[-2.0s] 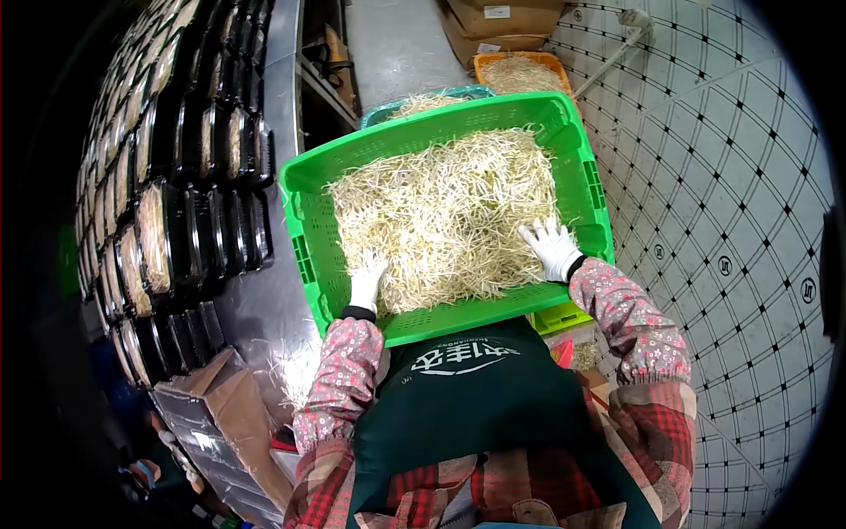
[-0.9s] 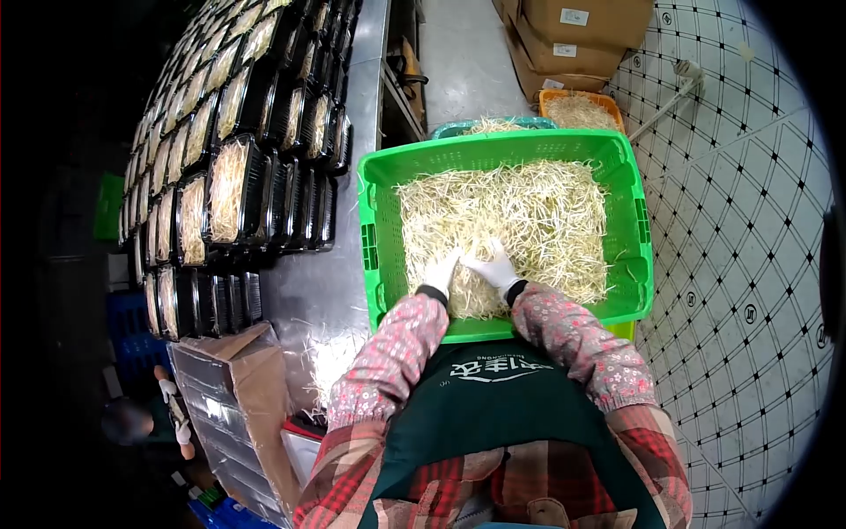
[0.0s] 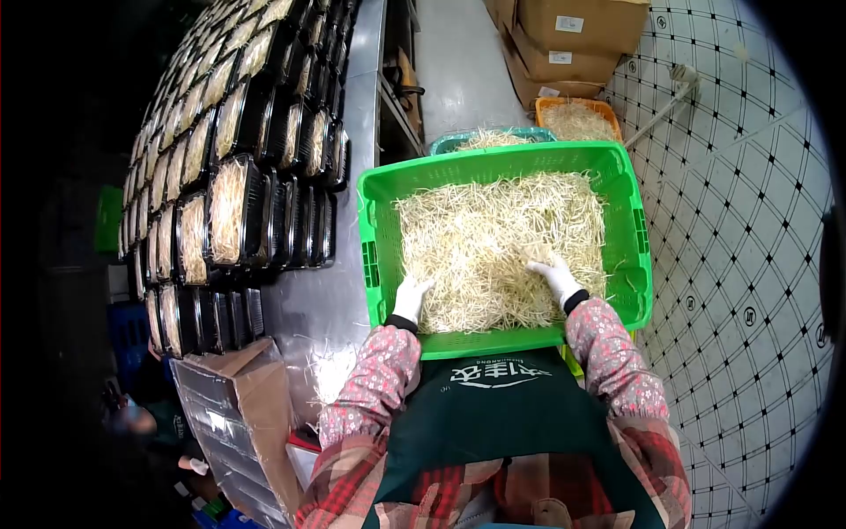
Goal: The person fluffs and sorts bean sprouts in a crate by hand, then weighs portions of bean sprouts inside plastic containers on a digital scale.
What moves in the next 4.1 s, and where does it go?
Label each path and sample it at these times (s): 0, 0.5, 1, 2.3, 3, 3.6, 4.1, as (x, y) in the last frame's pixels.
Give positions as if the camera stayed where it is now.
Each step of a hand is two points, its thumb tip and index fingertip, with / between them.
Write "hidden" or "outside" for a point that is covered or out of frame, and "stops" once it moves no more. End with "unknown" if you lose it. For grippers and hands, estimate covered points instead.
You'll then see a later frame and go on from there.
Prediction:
handful of bean sprouts: hidden hidden hidden hidden (491, 253) (467, 298) (479, 251)
left hand: (432, 277)/(428, 263) (459, 257)/(460, 247) (431, 270)/(423, 255) (472, 333)/(456, 273) (458, 301)/(473, 267) (452, 292)/(458, 289) (408, 343)/(415, 324)
right hand: (528, 260)/(530, 245) (486, 262)/(490, 239) (536, 254)/(543, 241) (508, 322)/(496, 265) (497, 254)/(492, 223) (470, 329)/(473, 269) (490, 277)/(486, 219)

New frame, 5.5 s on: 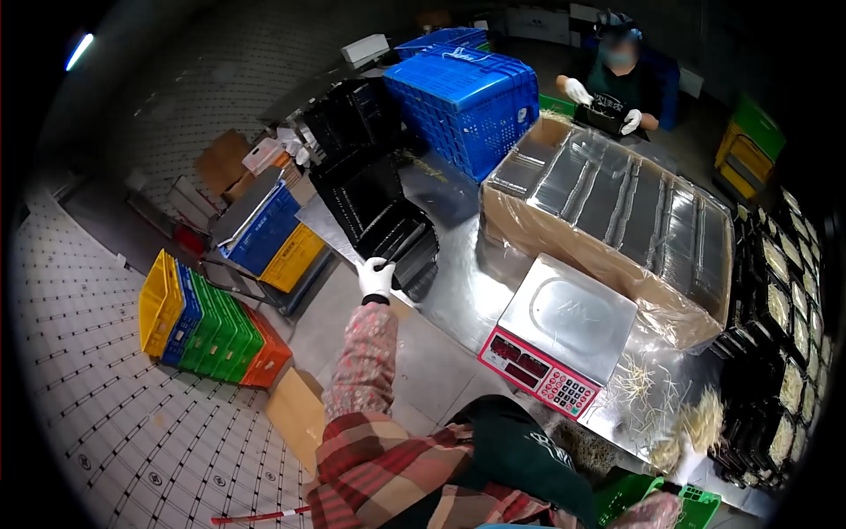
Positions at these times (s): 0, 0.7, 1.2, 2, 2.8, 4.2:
black plastic tray: (400, 258) (656, 310) (618, 327) (615, 327) (613, 321) (610, 319)
handful of bean sprouts: (701, 421) (675, 333) (622, 325) (617, 329) (613, 321) (609, 320)
left hand: (390, 263)/(383, 261) (632, 330)/(634, 324) (603, 324)/(606, 286) (595, 323)/(611, 301) (573, 305)/(571, 258) (606, 331)/(620, 309)
right hand: (686, 436)/(703, 422) (662, 328)/(669, 315) (592, 329)/(599, 303) (647, 343)/(649, 343) (653, 342)/(673, 298) (602, 323)/(621, 309)

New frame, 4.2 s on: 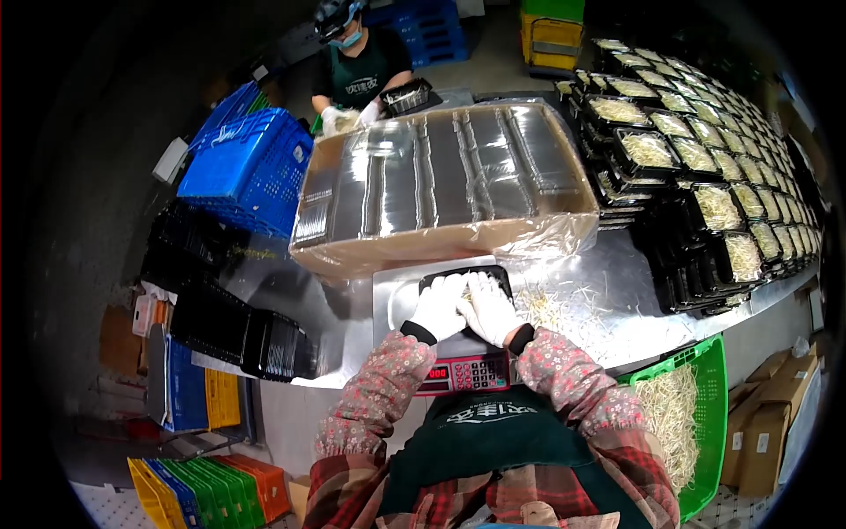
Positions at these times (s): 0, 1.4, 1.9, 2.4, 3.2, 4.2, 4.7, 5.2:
black plastic tray: (465, 294) (465, 299) (462, 302) (463, 303) (626, 263) (627, 256) (629, 261) (607, 328)
handful of bean sprouts: (465, 295) (468, 300) (462, 302) (463, 303) (626, 263) (628, 255) (630, 260) (607, 328)
left hand: (467, 308)/(467, 279) (436, 314)/(437, 302) (423, 290)/(426, 283) (436, 335)/(432, 329) (559, 308)/(562, 289) (346, 317)/(318, 310) (363, 310)/(339, 288) (607, 270)/(611, 256)
right hand: (457, 304)/(472, 276) (515, 286)/(516, 271) (494, 271)/(499, 274) (511, 318)/(521, 315) (637, 274)/(638, 278) (616, 272)/(633, 246) (617, 294)/(626, 275) (642, 327)/(644, 320)

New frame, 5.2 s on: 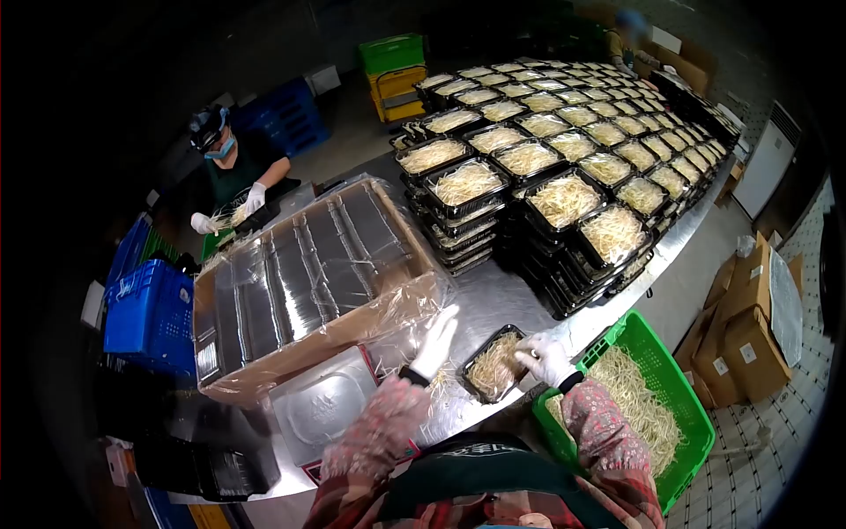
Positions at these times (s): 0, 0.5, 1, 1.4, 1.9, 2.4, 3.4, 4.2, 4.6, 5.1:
stack of filled sprout trays: (465, 208) (465, 208) (466, 202) (466, 202) (471, 203) (486, 191) (521, 180) (528, 176) stops
stack of filled sprout trays: (430, 163) (430, 163) (430, 163) (430, 163) (430, 163) (430, 163) (430, 163) (430, 163) (430, 163) (439, 182)
left hand: (454, 324)/(455, 308) (429, 262)/(424, 271) (427, 243)/(443, 240) (423, 240)/(432, 240) (428, 239)/(436, 240) (447, 227)/(460, 230) (485, 214)/(501, 220) (435, 234)/(431, 240) (403, 217)/(409, 228) (424, 229)/(429, 231)
right hand: (518, 358)/(519, 349) (521, 308)/(524, 290) (512, 315)/(520, 292) stops

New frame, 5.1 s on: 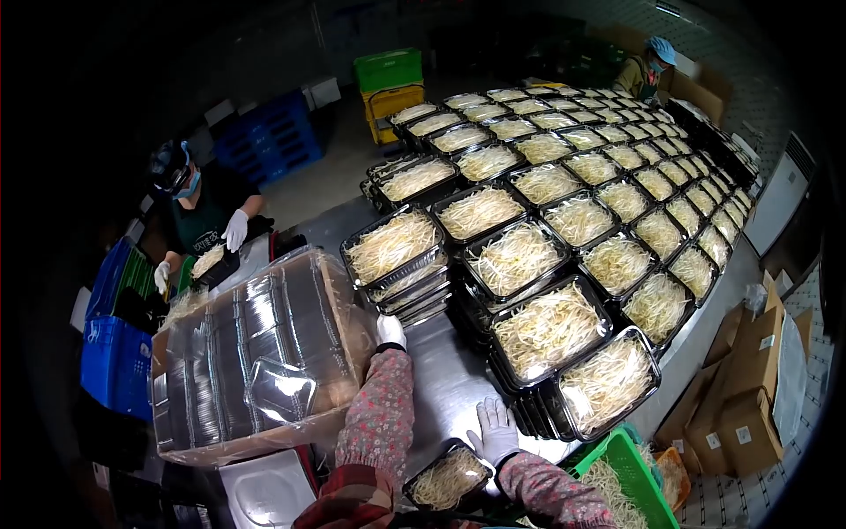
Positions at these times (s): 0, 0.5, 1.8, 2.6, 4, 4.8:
black plastic tray: (448, 477) (448, 477) (448, 477) (447, 418) (403, 310) (454, 391)
handful of bean sprouts: (448, 477) (448, 477) (448, 477) (447, 418) (403, 309) (454, 391)
stack of filled sprout trays: (398, 262) (430, 250) (453, 235) stops
left hand: (385, 307)/(392, 307) (419, 295)/(413, 293) (434, 342)/(440, 336) (412, 451)/(406, 430) outside (342, 472)/(319, 444)

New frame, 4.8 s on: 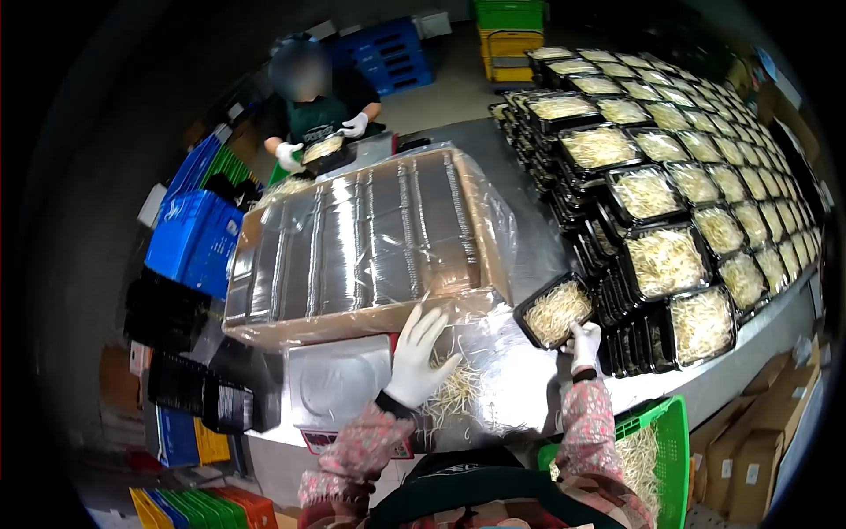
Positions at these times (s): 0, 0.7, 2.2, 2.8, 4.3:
black plastic tray: (555, 311) (567, 313) (567, 313) (559, 316) (518, 227)
handful of bean sprouts: (555, 311) (567, 313) (567, 313) (560, 315) (519, 226)
left hand: (455, 355)/(444, 318) (474, 297)/(471, 290) (476, 282)/(474, 275) (474, 302)/(476, 279) (240, 408)/(207, 410)
right hand: (573, 319)/(583, 323) (476, 236)/(480, 230) (499, 300)/(476, 285) (547, 337)/(559, 327) (554, 324)/(548, 324)

